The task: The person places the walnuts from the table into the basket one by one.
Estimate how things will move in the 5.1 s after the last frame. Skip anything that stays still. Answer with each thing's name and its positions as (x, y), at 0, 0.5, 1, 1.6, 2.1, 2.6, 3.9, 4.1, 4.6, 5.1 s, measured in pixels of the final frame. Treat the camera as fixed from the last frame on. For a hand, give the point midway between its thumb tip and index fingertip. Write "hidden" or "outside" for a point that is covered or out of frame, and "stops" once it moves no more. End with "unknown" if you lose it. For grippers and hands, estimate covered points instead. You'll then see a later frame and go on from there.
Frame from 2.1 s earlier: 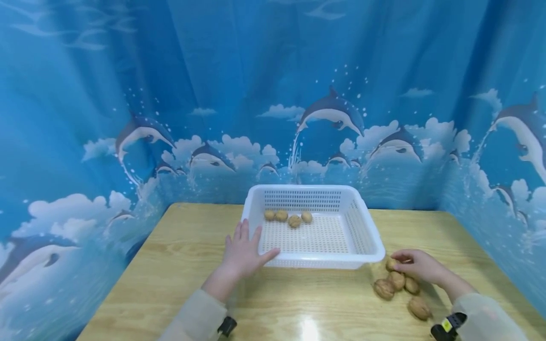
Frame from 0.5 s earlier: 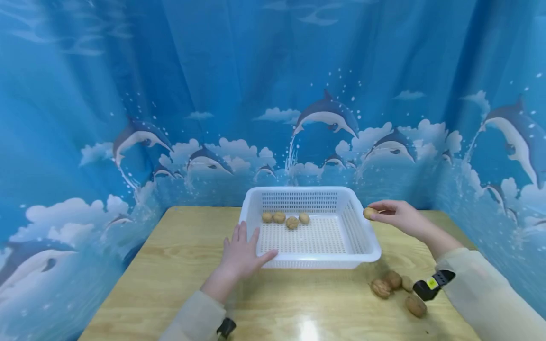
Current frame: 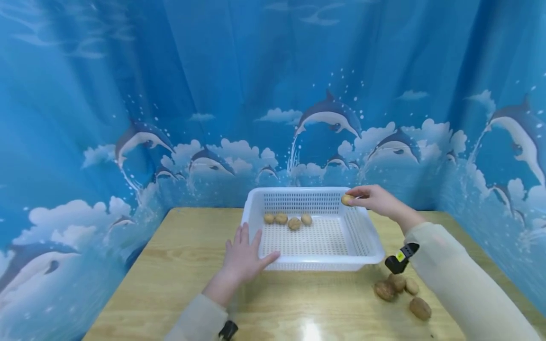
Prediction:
small tan walnut: (347, 200) (326, 198) (317, 205) (318, 219) stops
small pale walnut: (411, 286) (411, 286) (411, 286) (411, 286) (411, 286) (411, 286) (411, 286) (411, 285) (411, 284) (415, 264)
right hand: (345, 198) (323, 197) (316, 205) (317, 212) (336, 192) (373, 217) (409, 280) (410, 283) (410, 282) (416, 264)

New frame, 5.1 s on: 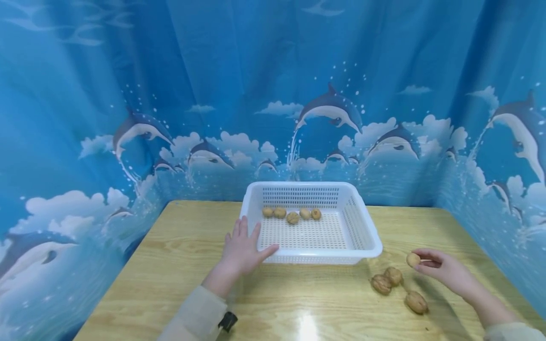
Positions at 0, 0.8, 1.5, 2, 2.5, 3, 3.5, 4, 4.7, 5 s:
small pale walnut: (413, 260) (390, 225) (353, 202) (343, 188) (332, 191) (327, 206) (328, 213) stops
right hand: (413, 260) (390, 223) (353, 201) (341, 186) (329, 190) (325, 206) (326, 193) (356, 203) (393, 260) (391, 274)

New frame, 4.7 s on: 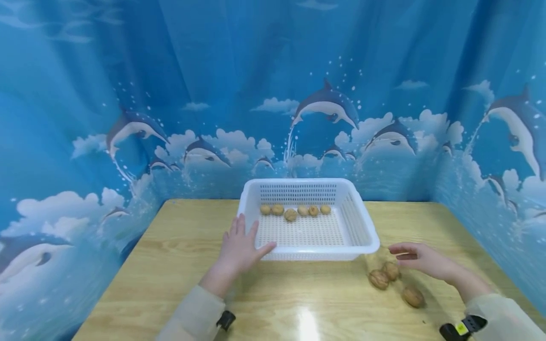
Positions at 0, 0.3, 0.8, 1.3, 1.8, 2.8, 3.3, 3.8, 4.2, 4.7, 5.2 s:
round brown walnut: (391, 271) (391, 271) (390, 271) (400, 256) (401, 236) (328, 207) (303, 197) (282, 194) (270, 208) (266, 217) (261, 217)
right hand: (390, 255) (389, 270) (388, 269) (398, 255) (398, 234) (326, 205) (301, 196) (280, 193) (268, 209) (264, 215) (289, 193)

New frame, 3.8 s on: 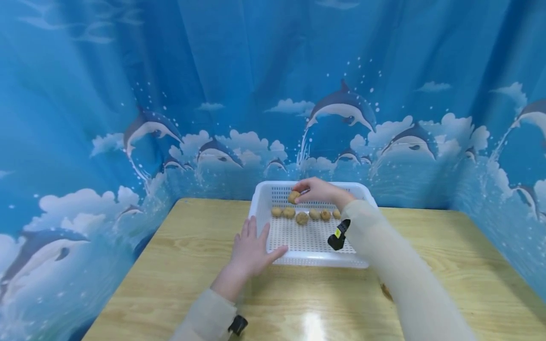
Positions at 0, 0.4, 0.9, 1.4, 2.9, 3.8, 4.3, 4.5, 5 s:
round brown walnut: (295, 197) (282, 211) (277, 219) stops
large ridged walnut: (386, 292) (386, 292) (386, 292) (386, 292) (386, 292) (394, 288) (396, 285) (402, 276) (415, 245)
right hand: (292, 196) (280, 212) (275, 217) (302, 196) (395, 275) (392, 289) (395, 284) (400, 277) (412, 245)

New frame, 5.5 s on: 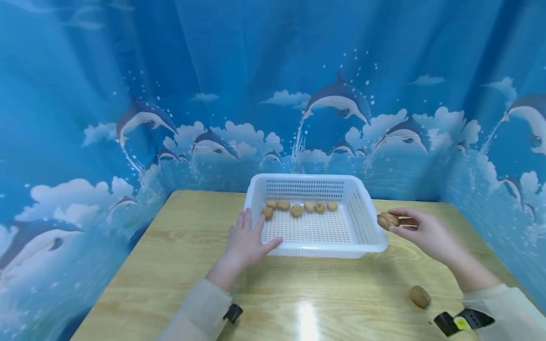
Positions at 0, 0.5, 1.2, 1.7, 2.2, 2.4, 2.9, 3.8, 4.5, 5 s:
large ridged walnut: (387, 221) (356, 207) (323, 197) (304, 197) (293, 196) (290, 199) (283, 211) stops
right hand: (388, 218) (357, 204) (323, 195) (303, 195) (292, 194) (289, 198) (281, 210) (312, 192) (355, 220) (389, 240)

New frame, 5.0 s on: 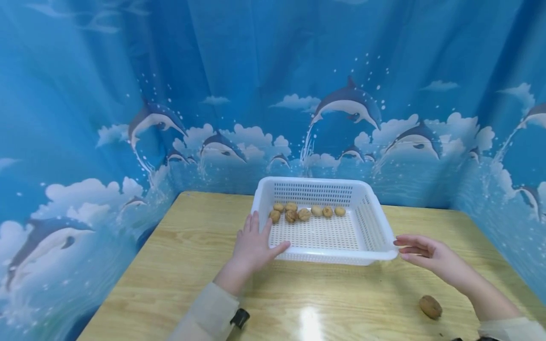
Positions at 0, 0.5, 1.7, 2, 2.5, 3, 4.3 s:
large oval walnut: (430, 307) (430, 307) (428, 293) (422, 268) (397, 241) (365, 204) (310, 216)
right hand: (399, 247) (423, 283) (420, 290) (418, 265) (392, 235) (359, 201) (307, 217)

